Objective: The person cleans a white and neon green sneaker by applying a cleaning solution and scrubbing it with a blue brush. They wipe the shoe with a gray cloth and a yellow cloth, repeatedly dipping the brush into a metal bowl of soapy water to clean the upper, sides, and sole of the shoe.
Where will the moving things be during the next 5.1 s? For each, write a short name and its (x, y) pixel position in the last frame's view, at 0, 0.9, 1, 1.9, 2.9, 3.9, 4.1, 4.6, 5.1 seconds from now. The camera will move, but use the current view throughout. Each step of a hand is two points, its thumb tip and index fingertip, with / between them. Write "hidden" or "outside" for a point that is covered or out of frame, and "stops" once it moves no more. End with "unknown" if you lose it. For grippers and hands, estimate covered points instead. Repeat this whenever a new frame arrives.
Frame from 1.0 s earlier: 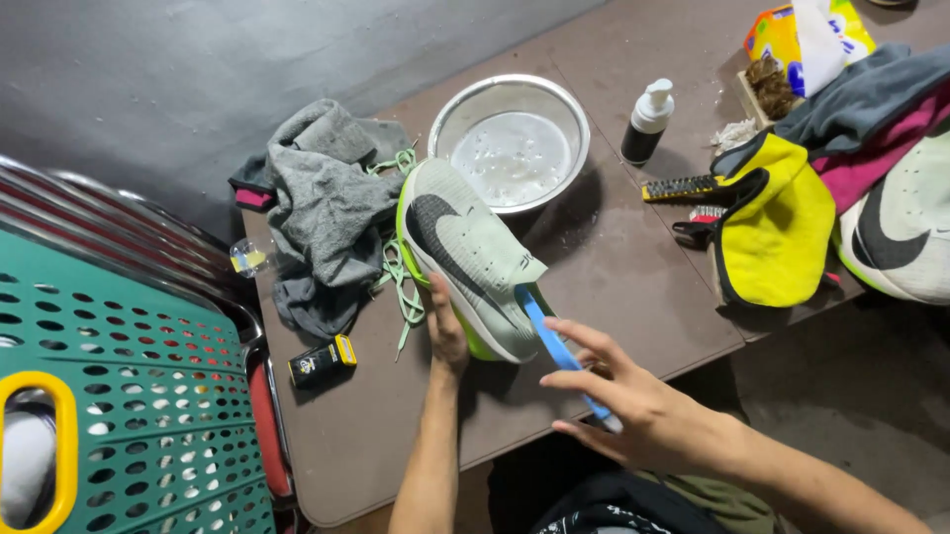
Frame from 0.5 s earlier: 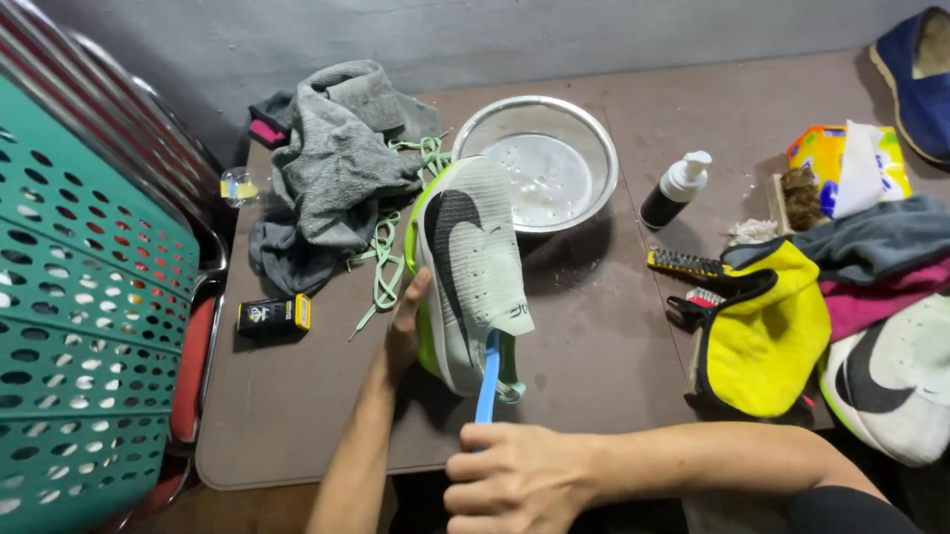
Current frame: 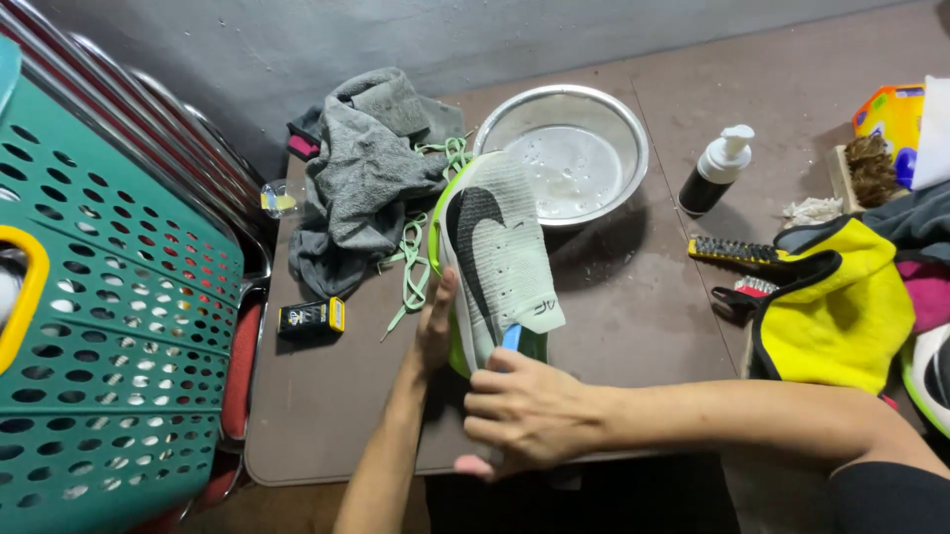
white and neon green sneaker: (494, 267) (496, 277) (497, 274) (497, 277) (492, 275) (488, 274) (485, 281) (493, 288) (502, 312)
blue long-handled brush: (505, 363) (504, 363) (504, 363) hidden (504, 378) (488, 390) (490, 403) (476, 405) (504, 446)
left hand: (447, 275)/(463, 258) (452, 278)/(466, 249) (451, 276)/(467, 245) (450, 278)/(470, 252) (440, 274)/(460, 242) (449, 279)/(463, 241) (446, 285)/(463, 246) (449, 291)/(487, 267) (437, 269)/(485, 249)

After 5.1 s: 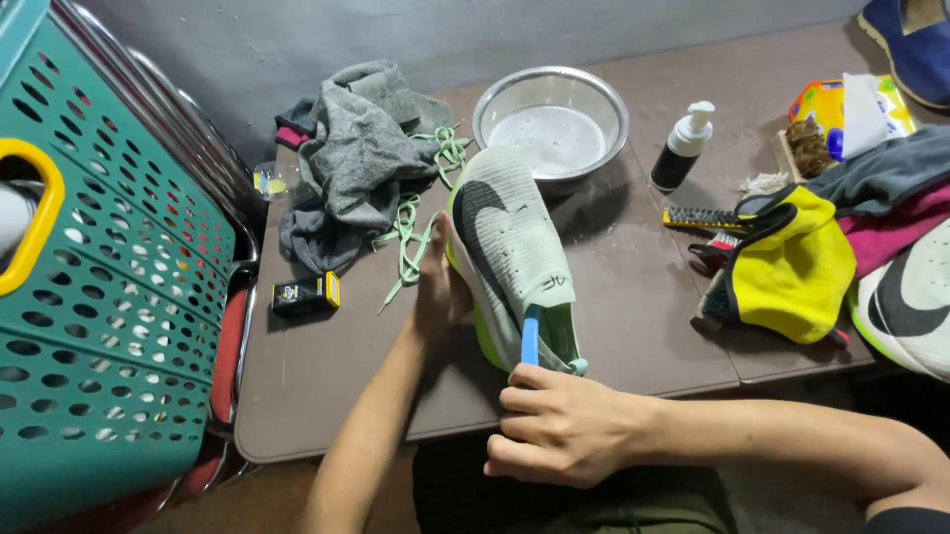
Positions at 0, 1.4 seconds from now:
blue long-handled brush: (530, 359) (511, 305)
left hand: (449, 215)/(491, 201) (476, 236)/(450, 213)
right hand: (483, 466)/(513, 446) (482, 378)/(489, 379)

